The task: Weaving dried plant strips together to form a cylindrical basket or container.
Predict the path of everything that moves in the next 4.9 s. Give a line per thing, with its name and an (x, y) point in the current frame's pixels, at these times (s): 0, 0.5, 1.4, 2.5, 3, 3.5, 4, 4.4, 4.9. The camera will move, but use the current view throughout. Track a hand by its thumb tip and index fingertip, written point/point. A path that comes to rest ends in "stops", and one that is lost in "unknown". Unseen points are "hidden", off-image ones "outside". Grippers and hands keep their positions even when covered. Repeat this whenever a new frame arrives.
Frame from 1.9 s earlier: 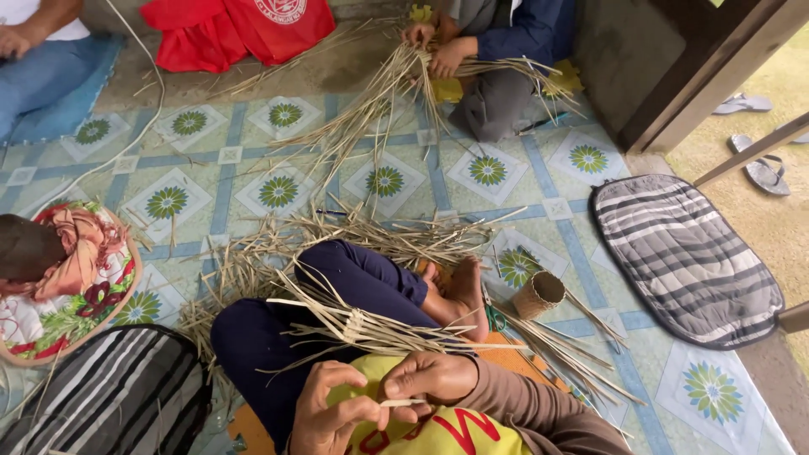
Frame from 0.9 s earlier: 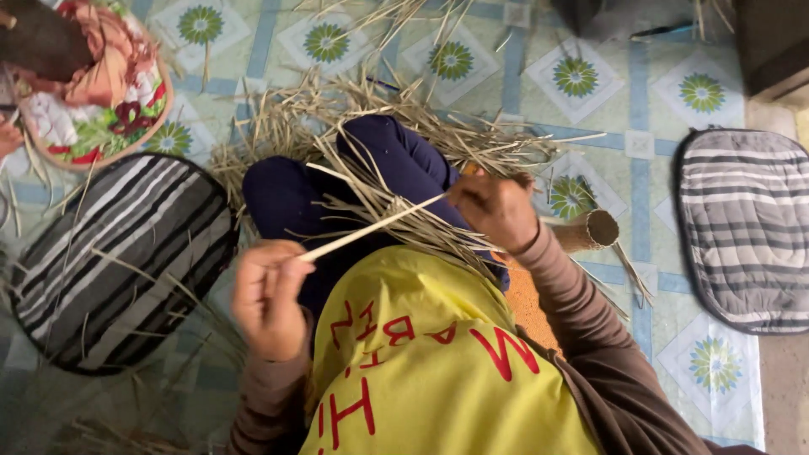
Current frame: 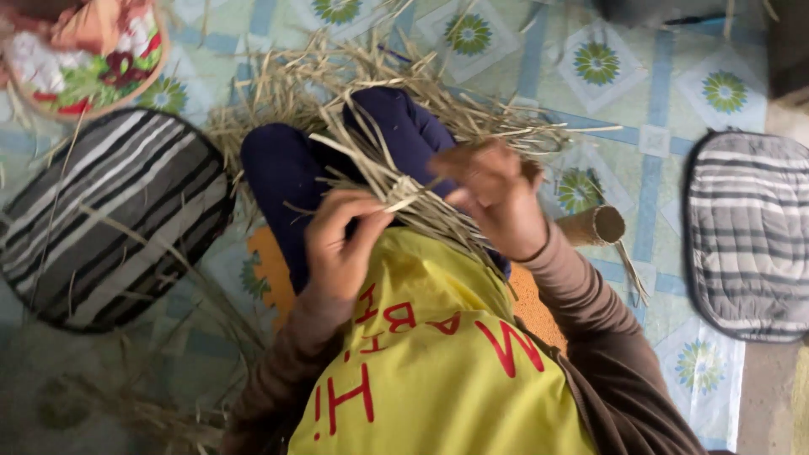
single pale dried strip: (402, 202) (369, 202) (410, 284) (346, 219) (331, 216) (388, 195) (390, 191) (391, 189) (407, 175)
left hand: (380, 207)/(375, 207) (363, 206)/(358, 204) (283, 264)/(288, 262) (334, 228)/(335, 230) (261, 246)/(257, 242) (387, 199)/(385, 204) (384, 198)/(384, 193) (387, 196)/(384, 192) (384, 199)/(381, 201)
right hand: (446, 176)/(446, 164) (380, 198)/(378, 204) (608, 211)/(598, 202) (374, 233)/(355, 205) (402, 178)/(400, 178) (399, 181)/(397, 182) (403, 179)/(400, 178) (405, 180)/(403, 178) (480, 92)/(481, 90)

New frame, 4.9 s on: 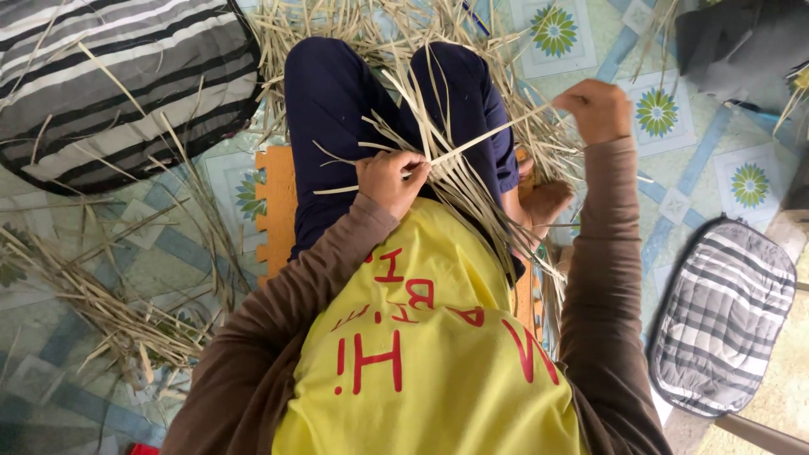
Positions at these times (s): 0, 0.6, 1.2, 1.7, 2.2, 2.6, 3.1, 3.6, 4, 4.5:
single pale dried strip: (455, 152) (435, 160) (455, 150) hidden hidden hidden hidden hidden hidden hidden
right hand: (558, 99)/(560, 97) (427, 151)/(437, 148) (437, 187)/(434, 187) (447, 167)/(435, 160) (432, 147)/(435, 149) (430, 143)/(446, 140) (435, 147)/(443, 141) (448, 176)/(443, 177) (451, 181)/(444, 184) (449, 161)/(450, 164)

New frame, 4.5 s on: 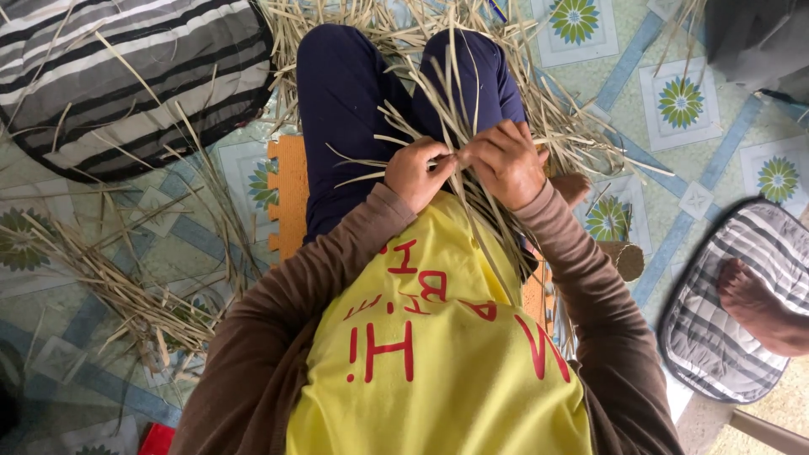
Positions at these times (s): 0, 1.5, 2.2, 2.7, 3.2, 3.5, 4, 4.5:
right hand: (463, 150)/(463, 153) (456, 148)/(460, 145) (458, 174)/(457, 171) (465, 170)/(463, 162) (455, 132)/(465, 140) (458, 142)/(463, 143) (467, 179)/(464, 173) (478, 166)/(475, 161)

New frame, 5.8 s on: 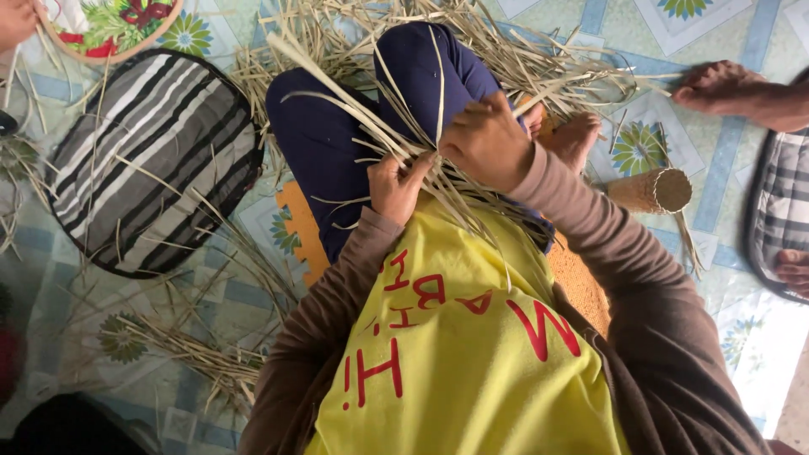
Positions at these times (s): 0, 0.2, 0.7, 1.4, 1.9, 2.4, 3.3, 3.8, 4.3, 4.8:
partly woven bundle of dried strips: (435, 161) (435, 161) (435, 168) (431, 149) (423, 143) (419, 138) (435, 131) (436, 128) (438, 140) (440, 136)
left hand: (432, 154)/(427, 155) (430, 150)/(429, 158) (429, 150)/(426, 151) (422, 139)/(424, 137) (421, 135)/(419, 130) (431, 131)/(422, 132) (421, 125)/(419, 122) (417, 117)/(426, 93) (439, 135)/(436, 134) (441, 125)/(437, 119)
right hand: (443, 142)/(451, 149) (443, 172)/(451, 177) (480, 232)/(484, 234) (421, 196)/(458, 110) (431, 169)/(438, 133) (440, 149)/(440, 121) (414, 140)/(450, 167) (426, 148)/(447, 178) (426, 159)/(437, 159) (429, 147)/(439, 172)

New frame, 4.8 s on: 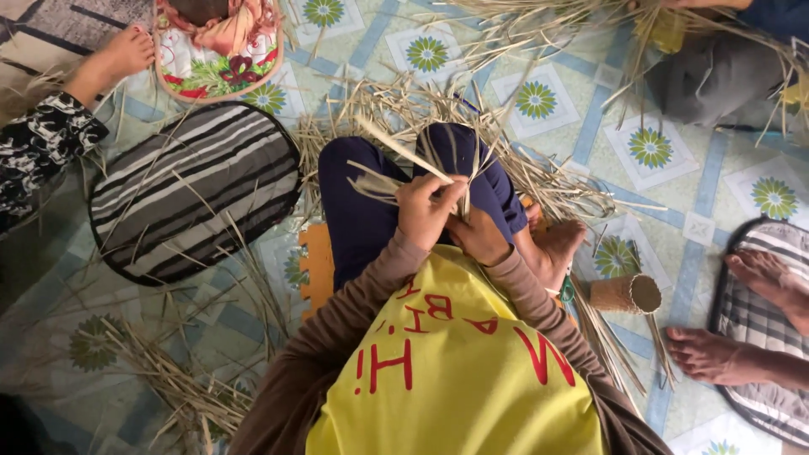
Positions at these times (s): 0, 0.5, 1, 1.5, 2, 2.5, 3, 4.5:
partly woven bundle of dried strips: (461, 200) (454, 209) (462, 191) (455, 198) (437, 210) (444, 205) (447, 209) (444, 223)
left hand: (466, 185)/(464, 181) (375, 127)/(368, 128) (303, 178)/(332, 192) (437, 201)/(425, 198) (441, 168)/(434, 184) (397, 204)/(390, 199) (448, 195)/(451, 185) (445, 217)/(435, 218)
right hand: (449, 212)/(454, 233) (439, 219)/(460, 248) (447, 199)/(446, 226) (443, 210)/(442, 230) (422, 220)/(444, 253) (429, 217)/(445, 247) (430, 226)/(455, 257) (447, 240)/(453, 225)

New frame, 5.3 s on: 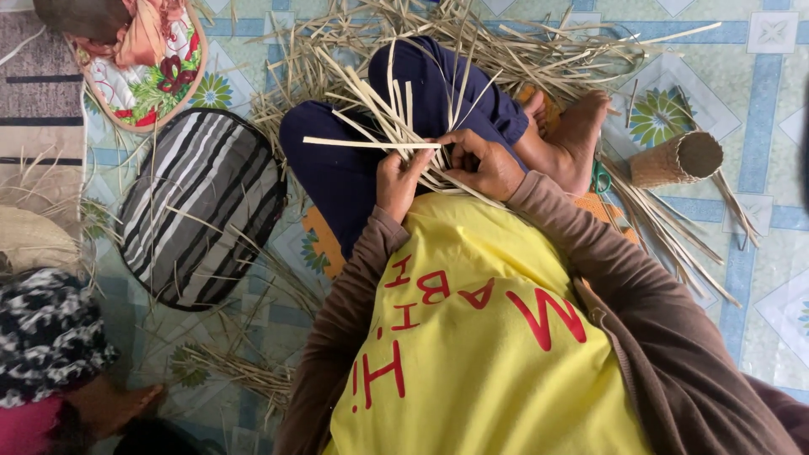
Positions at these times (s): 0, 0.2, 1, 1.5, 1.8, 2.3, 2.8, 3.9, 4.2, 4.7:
left hand: (438, 150)/(434, 153) (437, 156)/(434, 142) (428, 153)/(428, 148) (428, 149)/(422, 151) (343, 127)/(342, 134) (416, 180)/(398, 182) (435, 158)/(428, 168) (407, 162)/(401, 188) (434, 147)/(419, 175) (435, 136)/(418, 171)
right hand: (446, 178)/(441, 142) (445, 179)/(437, 145) (442, 180)/(443, 148) (437, 179)/(427, 151) (443, 184)/(439, 145) (450, 182)/(450, 149) (451, 183)/(451, 165) (454, 179)/(457, 159) (455, 178)/(458, 160) (449, 190)/(464, 138)

